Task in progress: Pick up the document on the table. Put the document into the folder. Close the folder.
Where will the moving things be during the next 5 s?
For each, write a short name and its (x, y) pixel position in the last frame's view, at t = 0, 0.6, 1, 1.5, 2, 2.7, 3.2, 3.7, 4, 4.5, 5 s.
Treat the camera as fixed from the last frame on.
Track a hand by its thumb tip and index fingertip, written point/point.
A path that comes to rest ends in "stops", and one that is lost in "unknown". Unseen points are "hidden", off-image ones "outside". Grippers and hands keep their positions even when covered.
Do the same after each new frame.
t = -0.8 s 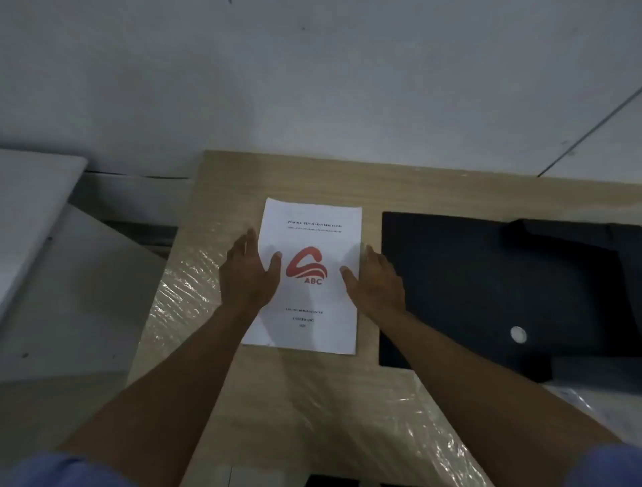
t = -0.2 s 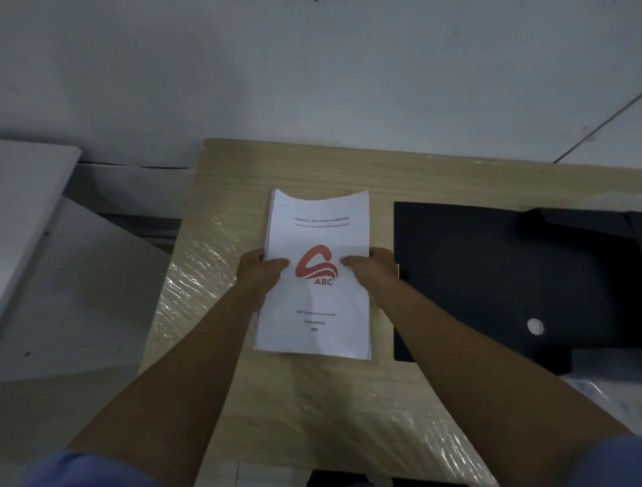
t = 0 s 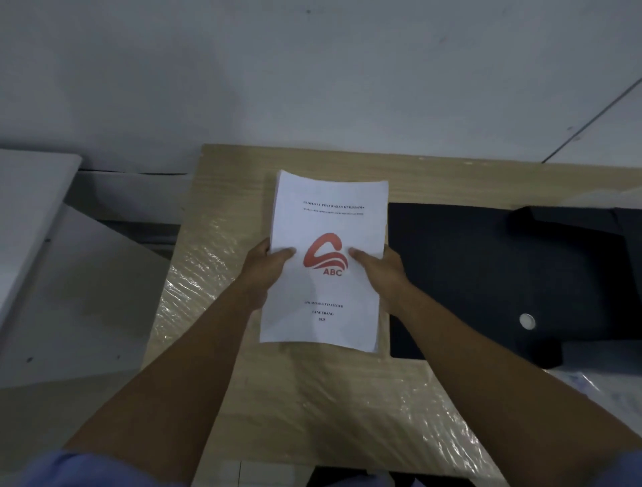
white document with red ABC logo: (325, 263) (472, 266) (524, 289) (494, 291) (501, 280) (557, 295) (594, 292) (610, 290) stops
black box folder: (527, 286) (527, 286) (527, 286) (527, 286) (527, 286) (527, 286) (527, 286) (527, 286) (527, 286) (527, 286) (552, 289)
left hand: (293, 251)/(292, 243) (441, 243)/(436, 238) (489, 265)/(481, 259) (463, 271)/(445, 262) (472, 259)/(453, 252) (520, 274)/(490, 255) (535, 282)/(523, 254) (521, 281)/(495, 257) (462, 282)/(415, 268) (452, 270)/(391, 279) (448, 259)/(420, 249)
right hand: (350, 250)/(355, 247) (503, 260)/(505, 258) (563, 296)/(570, 279) (629, 353)/outside (624, 375)/outside (619, 373)/outside (623, 372)/outside (620, 371)/outside (617, 371)/outside (618, 374)/outside (627, 375)/outside

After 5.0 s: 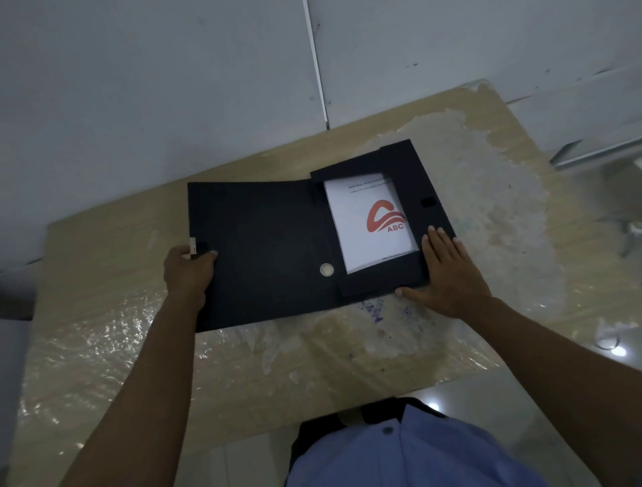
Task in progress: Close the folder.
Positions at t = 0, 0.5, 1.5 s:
black box folder: (321, 241) (358, 219) (377, 221)
left hand: (218, 250)/(201, 250) (316, 165)/(325, 167) (378, 246)/(362, 223)
right hand: (398, 289)/(429, 236) (394, 211)/(410, 181) (419, 259)/(435, 230)

